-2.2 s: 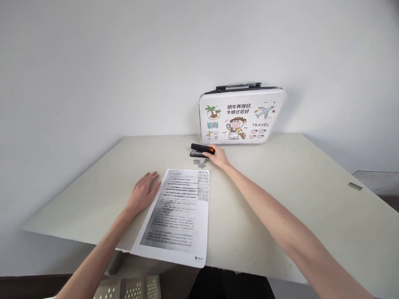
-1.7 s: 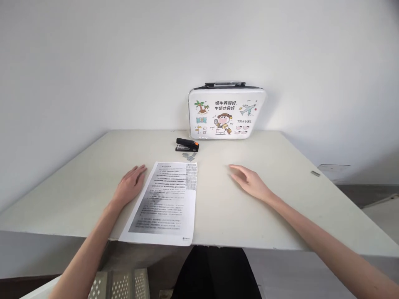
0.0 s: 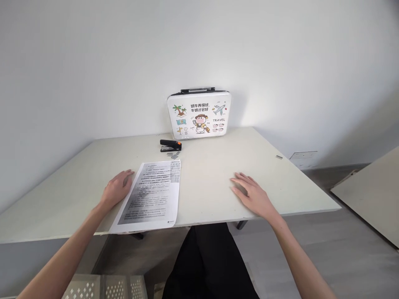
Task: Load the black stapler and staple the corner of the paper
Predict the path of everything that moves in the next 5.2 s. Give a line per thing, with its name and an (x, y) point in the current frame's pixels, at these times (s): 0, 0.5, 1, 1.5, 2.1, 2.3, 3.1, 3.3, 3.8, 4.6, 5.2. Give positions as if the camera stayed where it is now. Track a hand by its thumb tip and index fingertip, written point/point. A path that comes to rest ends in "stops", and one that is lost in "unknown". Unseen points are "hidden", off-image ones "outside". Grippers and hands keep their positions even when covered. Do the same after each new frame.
black stapler with orange button: (171, 146) (171, 145) (182, 142) (221, 182) stops
left hand: (131, 178)/(135, 172) (167, 144)/(167, 139) (177, 144)/(177, 139) (215, 183)/(215, 177) (206, 187)/(202, 186) (194, 185)/(192, 181) (183, 146)/(185, 149) (190, 157)/(192, 157) (198, 174)/(200, 169) (202, 183)/(208, 177) (201, 185)/(206, 183)
right hand: (234, 188)/(230, 181) (233, 187)/(229, 179) (233, 187)/(230, 179) (239, 173)/(232, 177) stops

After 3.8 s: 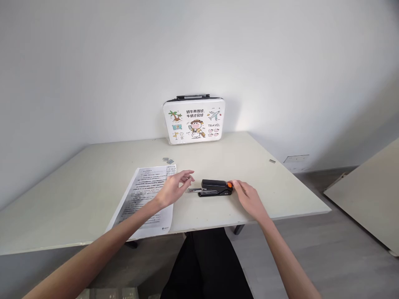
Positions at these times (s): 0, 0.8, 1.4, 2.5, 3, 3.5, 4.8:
printed paper sheets: (145, 197) (145, 197) (145, 197) (145, 197) (145, 199) (165, 208) (187, 211)
left hand: (193, 180)/(195, 174) (197, 189)/(203, 183) (196, 191)/(201, 189) (201, 200)/(211, 195) (176, 231)/(179, 198) (173, 243)/(190, 222) (212, 203)/(209, 181)
right hand: (235, 180)/(227, 185) (235, 181)/(227, 186) (235, 181)/(227, 186) (226, 193)/(227, 186) (225, 194)/(226, 187) (226, 194)/(227, 187) (194, 173)/(196, 176)

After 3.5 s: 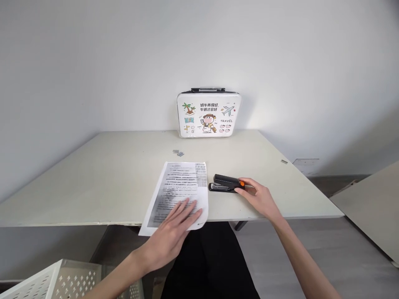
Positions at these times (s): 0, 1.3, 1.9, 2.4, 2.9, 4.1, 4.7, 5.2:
black stapler with orange button: (227, 184) (229, 188) (230, 189) (228, 188) (230, 189) stops
printed paper sheets: (179, 195) (197, 200) (198, 201) (196, 200) (199, 202) stops
left hand: (185, 228)/(203, 210) (223, 195)/(219, 174) stops
right hand: (237, 188)/(237, 182) (207, 165)/(206, 168) (206, 167)/(204, 169) (206, 165)/(211, 176) (207, 168)/(205, 171) (205, 173)/(203, 177) stops

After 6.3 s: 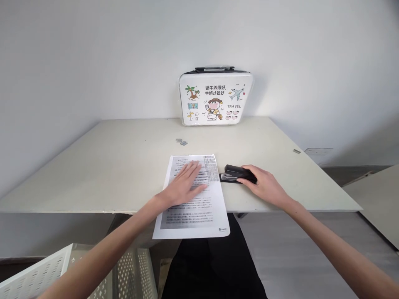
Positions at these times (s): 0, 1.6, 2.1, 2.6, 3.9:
black stapler with orange button: (238, 174) (257, 162) (219, 175) (219, 175) (216, 186)
printed paper sheets: (192, 194) (270, 155) stops
left hand: (205, 187)/(202, 165) (236, 176)/(235, 160) (189, 177)/(191, 168) (182, 171)/(183, 162) (183, 171)/(187, 170)
right hand: (239, 178)/(240, 171) (256, 166)/(257, 160) (218, 177)/(218, 171) (235, 167)/(225, 166) (233, 189)/(219, 187)

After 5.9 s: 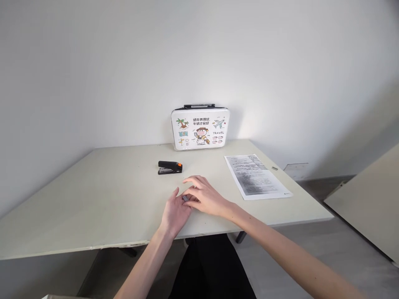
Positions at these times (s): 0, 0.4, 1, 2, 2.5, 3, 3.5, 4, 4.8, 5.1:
strip of staples: (186, 199) (206, 198) hidden (281, 177) stops
left hand: (181, 189)/(191, 188) (205, 191)/(214, 191) (171, 194)/(172, 193) (171, 197)/(174, 197) (170, 196)/(173, 197) (169, 196)/(172, 196) (169, 195)/(173, 197) (168, 193)/(172, 196) (168, 196)/(173, 200) (169, 197)/(174, 200)
right hand: (186, 202)/(183, 200) (211, 200)/(207, 203) (283, 176)/(283, 175) (222, 202)/(220, 193) (220, 204)/(216, 195) (220, 204)/(216, 198) (220, 204)/(216, 198) (220, 204)/(215, 197) (196, 193)/(191, 185) (176, 171)/(172, 159)

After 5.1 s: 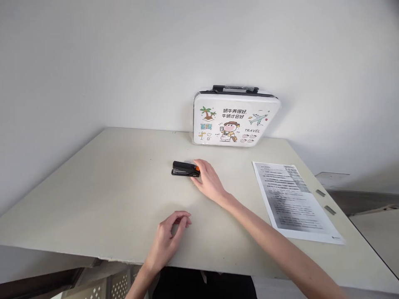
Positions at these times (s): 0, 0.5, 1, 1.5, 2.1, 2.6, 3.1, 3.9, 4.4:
black stapler with orange button: (186, 169) (193, 179) (226, 206) (231, 211) stops
left hand: (186, 219)/(190, 219) (187, 217)/(190, 216) (190, 217)/(192, 216) (206, 203)/(208, 204) (221, 211)/(222, 209) (199, 203)/(199, 195) (196, 167)/(198, 165) (195, 167)/(197, 167) (197, 171)/(199, 167)
right hand: (194, 177)/(192, 161) (196, 183)/(194, 176) (232, 210)/(228, 203) (253, 210)/(241, 204) (245, 212)/(239, 204) (237, 217)/(236, 206) stops

